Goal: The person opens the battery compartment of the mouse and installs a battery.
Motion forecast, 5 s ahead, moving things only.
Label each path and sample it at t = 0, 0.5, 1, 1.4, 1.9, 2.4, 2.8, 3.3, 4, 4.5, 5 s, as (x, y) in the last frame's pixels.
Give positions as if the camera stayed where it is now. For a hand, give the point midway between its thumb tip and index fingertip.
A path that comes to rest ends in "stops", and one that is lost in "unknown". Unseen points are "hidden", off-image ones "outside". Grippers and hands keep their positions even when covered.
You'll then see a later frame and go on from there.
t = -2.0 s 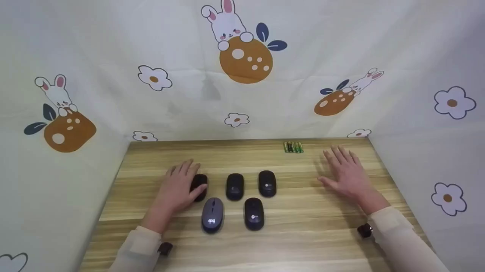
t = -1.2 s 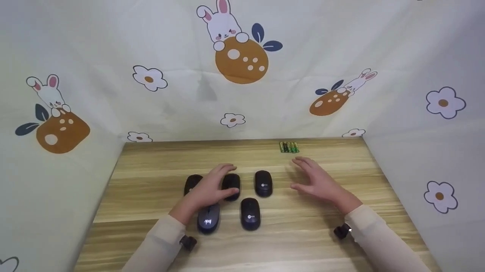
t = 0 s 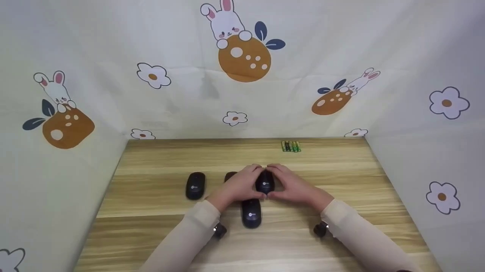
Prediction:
left hand: (263, 184) (263, 185) (263, 179) (262, 178) (259, 180) stops

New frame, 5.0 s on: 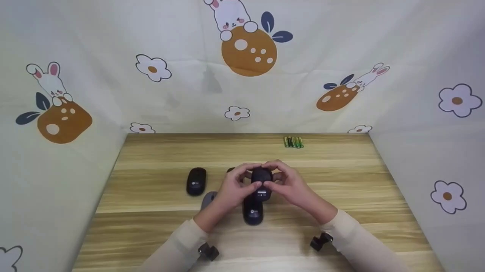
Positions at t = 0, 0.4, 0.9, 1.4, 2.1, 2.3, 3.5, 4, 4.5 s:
black battery cover: (262, 173) (263, 172) (265, 170) (270, 165) (282, 160) (288, 157) (303, 154) stops
right hand: (260, 178) (260, 176) (263, 175) (268, 169) (281, 163) (286, 160) (299, 157) stops

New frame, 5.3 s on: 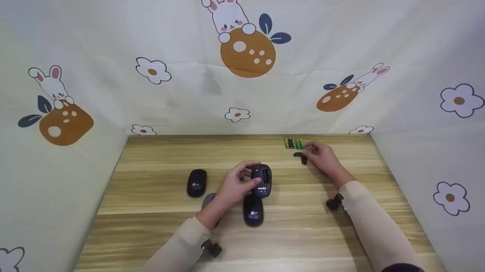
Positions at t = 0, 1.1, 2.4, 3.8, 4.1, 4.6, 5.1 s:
green AA battery: (302, 143) (302, 143) (302, 142) (272, 161) (269, 165) (267, 170) (267, 172)
right hand: (301, 152) (299, 146) (298, 147) (270, 160) (266, 164) (263, 169) (263, 170)

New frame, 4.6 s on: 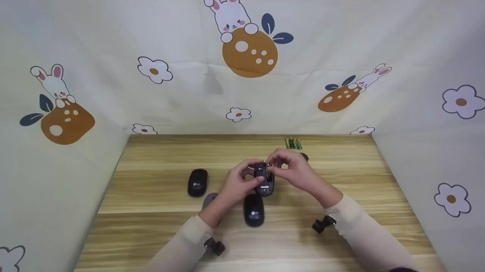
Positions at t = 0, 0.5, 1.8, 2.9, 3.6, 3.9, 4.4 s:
black wireless mouse: (264, 179) (264, 179) (266, 179) (265, 175) (268, 175) (270, 173) (276, 167)
green AA battery: (268, 170) (269, 172) (270, 173) (269, 170) (272, 170) (275, 168) (280, 162)
left hand: (260, 171) (260, 171) (262, 171) (264, 176) (264, 176) (264, 175) (270, 170)
right hand: (264, 169) (264, 171) (266, 169) (265, 170) (269, 177) (271, 175) (277, 169)

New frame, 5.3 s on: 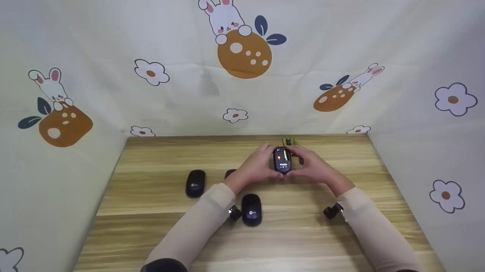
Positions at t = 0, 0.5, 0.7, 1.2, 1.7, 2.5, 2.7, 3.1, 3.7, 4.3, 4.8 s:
left hand: (278, 163) (281, 163) (282, 163) (282, 164) (280, 165) (281, 164) (280, 164) (277, 162) (260, 178) (253, 196) (250, 209)
right hand: (283, 162) (284, 162) (285, 162) (285, 163) (283, 163) (283, 163) (284, 162) (286, 160) (281, 176) (265, 192) (255, 206)

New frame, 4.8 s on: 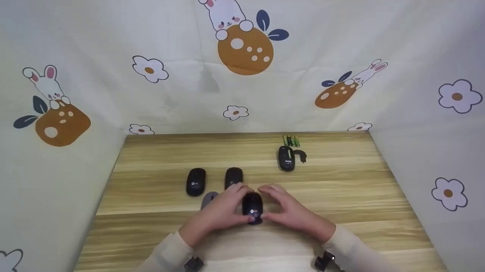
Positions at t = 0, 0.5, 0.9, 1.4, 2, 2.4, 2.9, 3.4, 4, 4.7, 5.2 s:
black wireless mouse: (252, 208) (253, 209) (253, 209) (255, 208) (258, 198) (258, 193) (260, 188) (262, 187) (262, 184) (262, 190) (262, 192)
left hand: (252, 207) (249, 210) (249, 211) (250, 210) (254, 200) (255, 196) (255, 192) (253, 189) (255, 185) (258, 186) (259, 189)
right hand: (256, 205) (250, 211) (251, 211) (252, 211) (256, 200) (257, 196) (258, 192) (260, 190) (263, 184) (260, 186) (260, 187)

